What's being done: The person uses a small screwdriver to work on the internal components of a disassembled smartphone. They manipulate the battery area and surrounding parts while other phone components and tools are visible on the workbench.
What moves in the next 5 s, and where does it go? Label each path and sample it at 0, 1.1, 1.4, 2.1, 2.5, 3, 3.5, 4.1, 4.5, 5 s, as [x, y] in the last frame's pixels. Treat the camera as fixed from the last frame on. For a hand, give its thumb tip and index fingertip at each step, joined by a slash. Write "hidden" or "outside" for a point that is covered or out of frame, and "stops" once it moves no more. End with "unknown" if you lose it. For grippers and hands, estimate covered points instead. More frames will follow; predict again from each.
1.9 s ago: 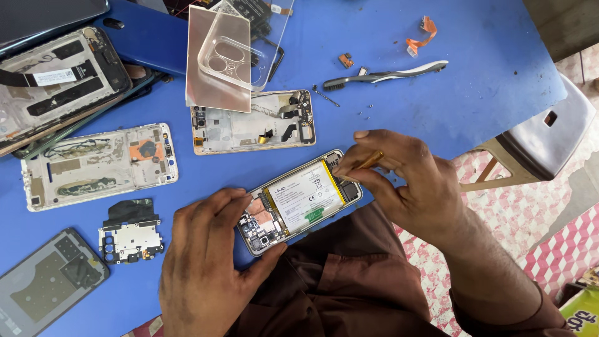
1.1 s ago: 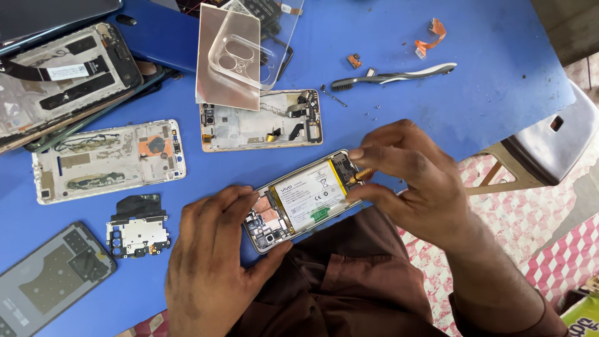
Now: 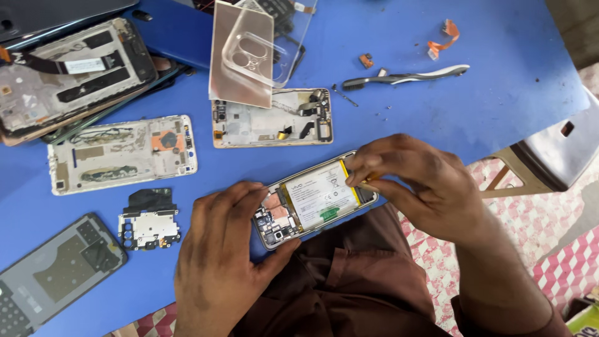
orange precision screwdriver: [372, 176] [379, 172] [420, 141] [428, 119] [442, 108] [440, 112] [394, 150] [305, 181] [305, 186] [307, 187]
opened Vivo phone with white battery: [314, 199] [313, 203] [313, 202] [316, 197] [321, 192] [313, 194] [311, 199] [300, 206] stops
left hand: [292, 238]/[261, 192] [293, 244]/[256, 195] [293, 243]/[256, 194] [302, 249]/[256, 190] [290, 232]/[255, 197] [257, 222]/[242, 211] [284, 236]/[252, 209] [286, 259]/[246, 200] stops
right hand: [366, 185]/[374, 158] [375, 184]/[383, 145] [395, 155]/[437, 111] [424, 115]/[462, 76] [457, 99]/[469, 66] [439, 116]/[438, 107] [371, 157]/[426, 97] [297, 196]/[313, 141] [296, 200]/[312, 150] [297, 201]/[313, 153]

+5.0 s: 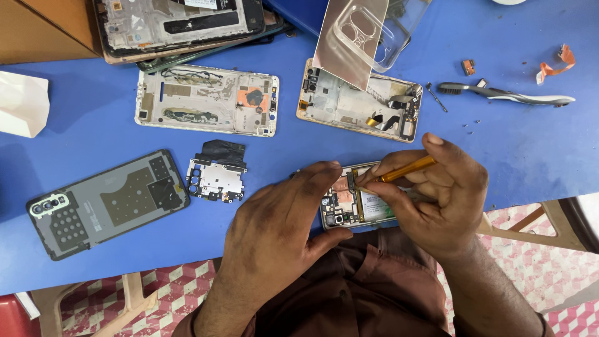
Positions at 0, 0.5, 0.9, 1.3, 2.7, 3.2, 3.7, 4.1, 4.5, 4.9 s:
orange precision screwdriver: [400, 172] [374, 185] [365, 185] [371, 183] [362, 185] [366, 182] [363, 184] [366, 182] [369, 182] [373, 181]
left hand: [350, 239]/[332, 168] [347, 234]/[331, 169] [342, 233]/[330, 172] [341, 235]/[329, 169] [343, 234]/[328, 168] [345, 234]/[323, 156] stops
right hand: [373, 184]/[431, 139] [352, 196]/[397, 154] [347, 195]/[383, 156] [359, 185]/[386, 156] [363, 198]/[373, 169] [362, 184]/[375, 160] [364, 193]/[370, 165] [363, 182]/[378, 154] [362, 196]/[379, 163] [365, 189]/[377, 159]

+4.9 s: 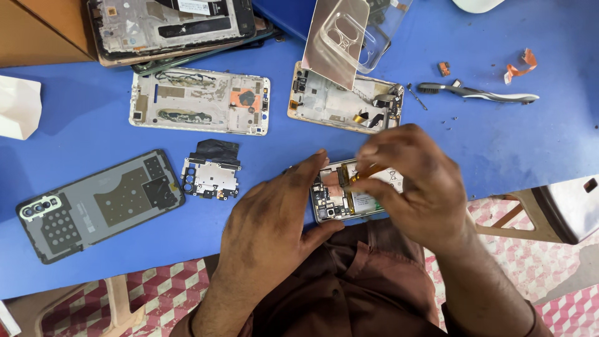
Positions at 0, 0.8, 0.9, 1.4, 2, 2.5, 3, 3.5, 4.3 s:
orange precision screwdriver: [365, 173] [372, 173] [373, 173] [378, 172] [401, 163] [417, 162] [498, 157] [561, 130] [561, 134]
opened Vivo phone with white battery: [369, 187] [370, 185] [369, 186] [370, 185] [369, 186] [366, 185] [381, 190] [375, 192] [375, 192]
left hand: [341, 229]/[317, 154] [343, 229]/[320, 156] [343, 230]/[319, 156] [344, 230]/[323, 157] [348, 223]/[327, 161] [366, 202]/[353, 179] [387, 182]/[384, 172] [472, 152]/[481, 134] [360, 234]/[337, 173]
right hand: [357, 182]/[367, 152] [354, 184]/[361, 167] [357, 195]/[358, 178] [373, 180]/[384, 149] [397, 168]/[434, 128] [412, 165]/[466, 122] [484, 160]/[563, 126] [567, 124]/outside [546, 137]/[597, 111]

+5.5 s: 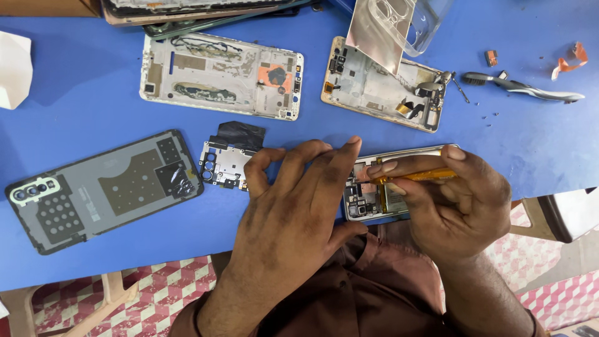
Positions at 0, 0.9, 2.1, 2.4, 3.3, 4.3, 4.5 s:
orange precision screwdriver: [415, 176] [416, 173] [376, 191] [384, 180] [371, 203] [371, 188] [371, 188]
right hand: [404, 178]/[448, 140] [404, 176]/[454, 143] [382, 181]/[392, 170] [373, 183]/[402, 160] [365, 209]/[380, 191] [380, 197]/[386, 180] [366, 198]/[372, 190]

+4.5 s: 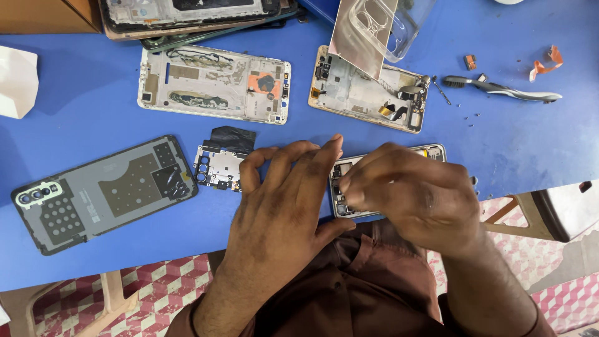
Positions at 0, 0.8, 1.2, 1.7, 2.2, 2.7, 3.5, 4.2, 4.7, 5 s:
orange precision screwdriver: [355, 184] [352, 182] [350, 183] [353, 183] [356, 182] [360, 179] [381, 167] [398, 160] [416, 153] [413, 153]
opened Vivo phone with white battery: [389, 182] [388, 182] [387, 182] [386, 181] [383, 183] [383, 182] [383, 179] [381, 181] [378, 182] [376, 181]
left hand: [350, 229]/[336, 141] [352, 229]/[335, 138] [351, 230]/[331, 136] [350, 231]/[330, 135] [352, 232]/[327, 134] [352, 231]/[328, 131] [354, 233]/[331, 127] [360, 236]/[335, 129] [365, 219]/[355, 175] [363, 202]/[355, 177]
right hand: [351, 194]/[355, 185] [355, 187]/[360, 169] [347, 191]/[359, 169] [351, 196]/[355, 184] [361, 186]/[366, 170] [366, 176]/[369, 150] [368, 179]/[385, 137] [387, 168]/[422, 124] [404, 157]/[455, 107] [400, 154]/[451, 110]

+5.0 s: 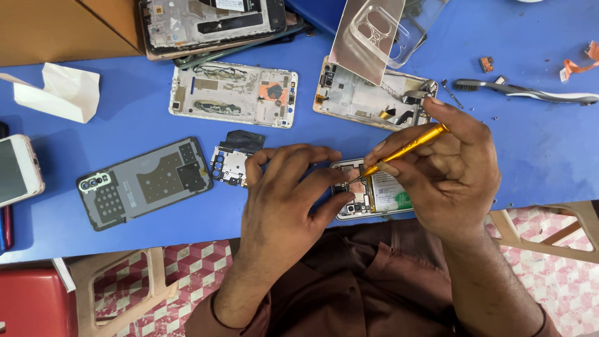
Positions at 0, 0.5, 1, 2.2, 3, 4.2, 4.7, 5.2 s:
orange precision screwdriver: [399, 153] [478, 132] outside outside outside [458, 175] [435, 192] [442, 191]
opened Vivo phone with white battery: [387, 185] [395, 190] [395, 190] [395, 190] [404, 189] [402, 184] [408, 181] [409, 180]
left hand: [355, 200]/[346, 175] [350, 190]/[343, 181] [384, 184]/[382, 174] [408, 227]/[385, 160] [373, 236]/[385, 147] [367, 233]/[370, 142] [368, 229]/[369, 140] [370, 225]/[374, 149]
right hand: [390, 154]/[431, 110] [465, 134]/[549, 78] outside outside outside [448, 173]/[506, 142] [420, 196]/[473, 162] [430, 201]/[485, 153]

